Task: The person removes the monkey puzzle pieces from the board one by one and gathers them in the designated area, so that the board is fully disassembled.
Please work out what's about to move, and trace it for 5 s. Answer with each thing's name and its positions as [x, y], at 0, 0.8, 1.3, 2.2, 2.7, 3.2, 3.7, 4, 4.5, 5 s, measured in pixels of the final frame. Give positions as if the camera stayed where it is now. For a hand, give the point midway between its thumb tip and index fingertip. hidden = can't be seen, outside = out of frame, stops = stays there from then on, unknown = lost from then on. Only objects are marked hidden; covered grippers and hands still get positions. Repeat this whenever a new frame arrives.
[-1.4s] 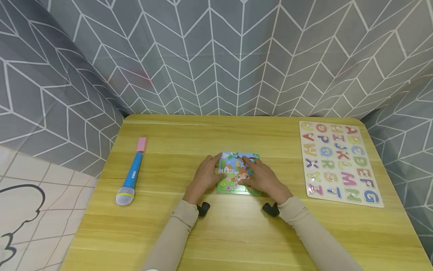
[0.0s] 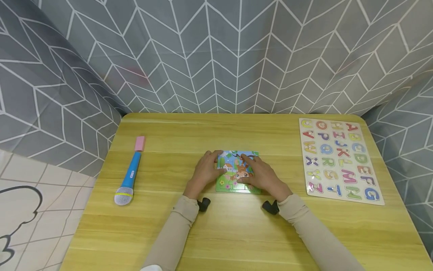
left hand: [222, 161] [223, 163] [223, 164] [220, 171] stops
right hand: [238, 168] [237, 168] [237, 168] [237, 167] [232, 167] [222, 164] stops

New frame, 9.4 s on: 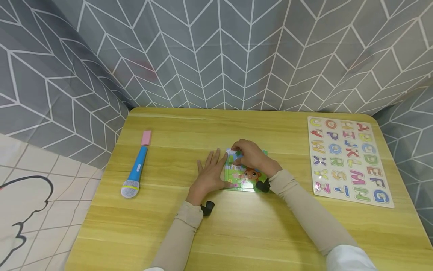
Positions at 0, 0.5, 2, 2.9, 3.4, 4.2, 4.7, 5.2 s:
puzzle piece with sky and leaves: [236, 157] [238, 156] [261, 150] [272, 156] [270, 157] [268, 157] hidden hidden
right hand: [231, 158] [231, 158] [261, 144] [270, 149] [269, 151] [268, 152] [256, 158] [251, 164]

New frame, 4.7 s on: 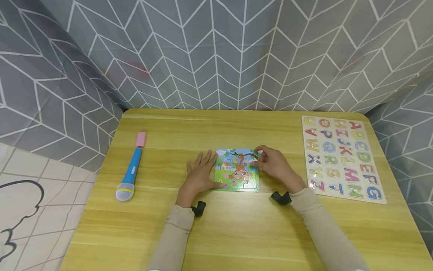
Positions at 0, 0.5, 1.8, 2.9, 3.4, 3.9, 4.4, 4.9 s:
left hand: [219, 170] [219, 170] [221, 165] [228, 161] [228, 163] [223, 170] [223, 170] unknown
right hand: [252, 158] [247, 164] [247, 167] [246, 167] [246, 167] [247, 166] [241, 158] [238, 159]

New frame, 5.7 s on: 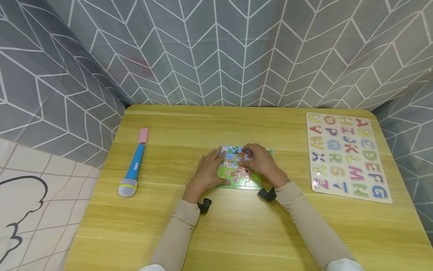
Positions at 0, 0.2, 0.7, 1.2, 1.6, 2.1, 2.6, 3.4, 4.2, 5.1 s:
puzzle piece with branch and monkey tail: [241, 154] [241, 154] [241, 154] [243, 154] [243, 154] [247, 154] [262, 150] [279, 152] stops
right hand: [239, 157] [240, 158] [241, 158] [242, 157] [244, 155] [247, 155] [263, 151] [284, 154] [287, 157] [282, 157]

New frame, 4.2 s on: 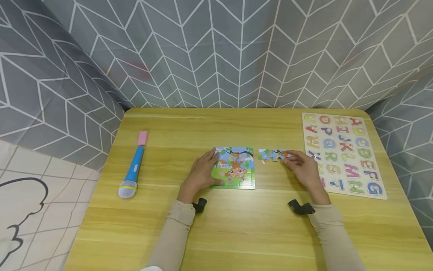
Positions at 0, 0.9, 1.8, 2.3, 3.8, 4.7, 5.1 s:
right hand: [284, 156] [279, 156] [264, 154] [243, 158] [238, 163] stops

